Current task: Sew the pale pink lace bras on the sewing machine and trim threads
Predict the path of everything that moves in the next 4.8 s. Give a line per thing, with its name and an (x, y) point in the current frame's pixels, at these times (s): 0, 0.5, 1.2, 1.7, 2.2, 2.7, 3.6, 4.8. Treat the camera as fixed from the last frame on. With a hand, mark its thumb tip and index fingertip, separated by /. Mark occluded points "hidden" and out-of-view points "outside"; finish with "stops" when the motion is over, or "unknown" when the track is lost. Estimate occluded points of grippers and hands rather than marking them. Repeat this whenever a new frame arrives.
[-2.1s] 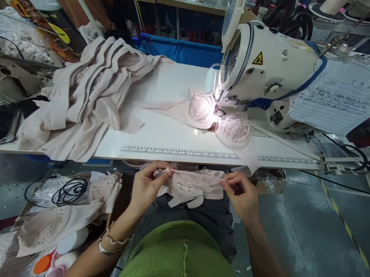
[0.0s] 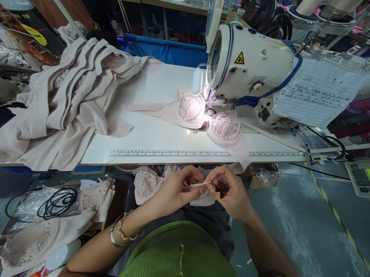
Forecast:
pale pink lace bra: (202, 195) (200, 195) (198, 194) (210, 203) (173, 190) (168, 185) stops
black thread snips: (223, 187) (215, 183) (221, 178) (280, 248) (210, 181) (218, 161) (217, 125) (216, 124)
left hand: (203, 187)/(202, 186) (206, 180)/(205, 186) (203, 177)/(201, 183) (202, 184)/(210, 180) unknown
right hand: (205, 185)/(209, 183) (218, 176)/(209, 184) (215, 180)/(210, 180) (264, 263)/(256, 248) (203, 181)/(207, 187) (212, 152)/(208, 148) (218, 123)/(207, 118) (221, 123)/(210, 119)

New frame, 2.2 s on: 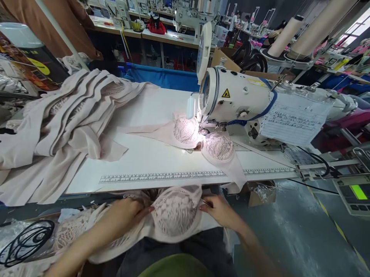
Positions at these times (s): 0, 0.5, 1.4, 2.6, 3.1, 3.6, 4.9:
pale pink lace bra: (168, 218) (161, 209) stops
pale pink lace bra: (201, 141) (201, 141) (200, 140) (200, 142) (200, 142) (196, 142) (188, 136)
black thread snips: (207, 204) (213, 182) (211, 144) stops
right hand: (199, 205)/(204, 212) (208, 173)/(204, 169) (212, 142)/(201, 138) (215, 142)/(204, 138) (217, 143)/(202, 138) (214, 142)/(201, 137) (212, 140)/(200, 140)

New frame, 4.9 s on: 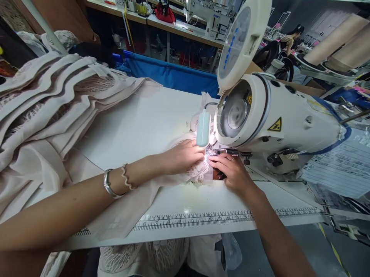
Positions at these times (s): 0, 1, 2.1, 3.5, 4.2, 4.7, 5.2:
pale pink lace bra: (194, 158) (190, 146) (186, 146) (171, 140) stops
pale pink lace bra: hidden hidden hidden hidden hidden (71, 182) (187, 214)
black thread snips: (220, 175) (221, 177) (222, 177) (230, 191) hidden hidden (213, 201)
left hand: (199, 159)/(199, 166) (195, 160)/(201, 168) (201, 164)/(204, 168) (143, 125)/(136, 103) unknown
right hand: (225, 166)/(208, 165) (222, 165)/(208, 166) (220, 165)/(209, 168) (230, 187)/(214, 186) unknown

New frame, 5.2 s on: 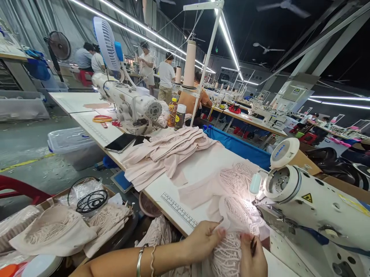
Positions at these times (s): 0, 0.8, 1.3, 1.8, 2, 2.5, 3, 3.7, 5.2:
pale pink lace bra: (232, 235) (232, 242) (232, 246) (231, 246) (223, 243) (220, 232) (223, 233) (262, 255) (249, 262)
black thread snips: (253, 245) (244, 244) (244, 251) (252, 252) (240, 254) (219, 237) (236, 249) (276, 244) (251, 228)
left hand: (228, 229)/(220, 242) (228, 237)/(211, 240) (230, 245)/(213, 253) (229, 227)/(234, 246) (229, 203)/(225, 216) (225, 201)/(218, 216) (223, 188)/(221, 177) (249, 257)/(260, 246) (247, 231)/(251, 215)
right hand: (243, 228)/(239, 234) (234, 233)/(227, 235) (235, 239)/(230, 251) (239, 235)/(231, 244) (227, 241)/(231, 267) (213, 226)/(213, 249) (224, 238)/(231, 260) (277, 244)/(278, 254) (257, 228)/(248, 214)

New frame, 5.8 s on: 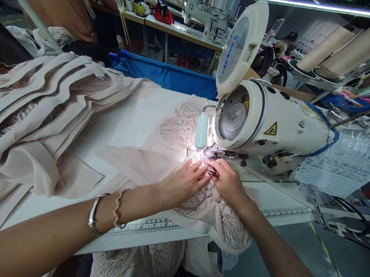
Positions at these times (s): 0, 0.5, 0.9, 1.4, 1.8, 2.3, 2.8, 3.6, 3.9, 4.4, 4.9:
pale pink lace bra: (178, 129) (178, 129) (178, 129) (178, 129) (178, 129) (178, 129) (178, 129) (178, 129) (178, 129) (178, 129) (147, 108)
pale pink lace bra: (213, 206) (207, 194) (205, 197) (206, 189) (205, 185) (207, 181) (207, 177) (209, 176) (208, 172) (207, 168) (208, 167)
black thread snips: (213, 172) (209, 164) (218, 194) (216, 178) (216, 175) (217, 173) (221, 170) (222, 179) (220, 174) hidden hidden
right hand: (215, 172)/(205, 162) (211, 164)/(204, 163) (217, 186)/(218, 193) (220, 178)/(207, 160) (219, 175)/(206, 160) (219, 171)/(205, 160) (221, 169)/(211, 161) (229, 177)/(210, 169) (226, 172)/(208, 163) (223, 163)/(224, 155) (185, 202)/(181, 211)

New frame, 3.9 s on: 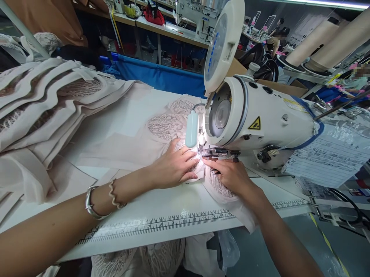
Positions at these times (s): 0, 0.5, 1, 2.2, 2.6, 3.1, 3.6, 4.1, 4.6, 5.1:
pale pink lace bra: (168, 124) (168, 124) (135, 109) hidden outside hidden hidden hidden hidden hidden
black thread snips: (215, 172) hidden hidden (188, 179) (204, 274) outside outside outside outside outside
left hand: (198, 174)/(197, 164) (189, 145)/(190, 145) (110, 63)/(131, 72) unknown
right hand: (221, 169)/(203, 161) (218, 161)/(219, 153) (178, 201)/(175, 210) (171, 175)/(162, 190) (182, 271)/(178, 276) outside outside outside outside outside

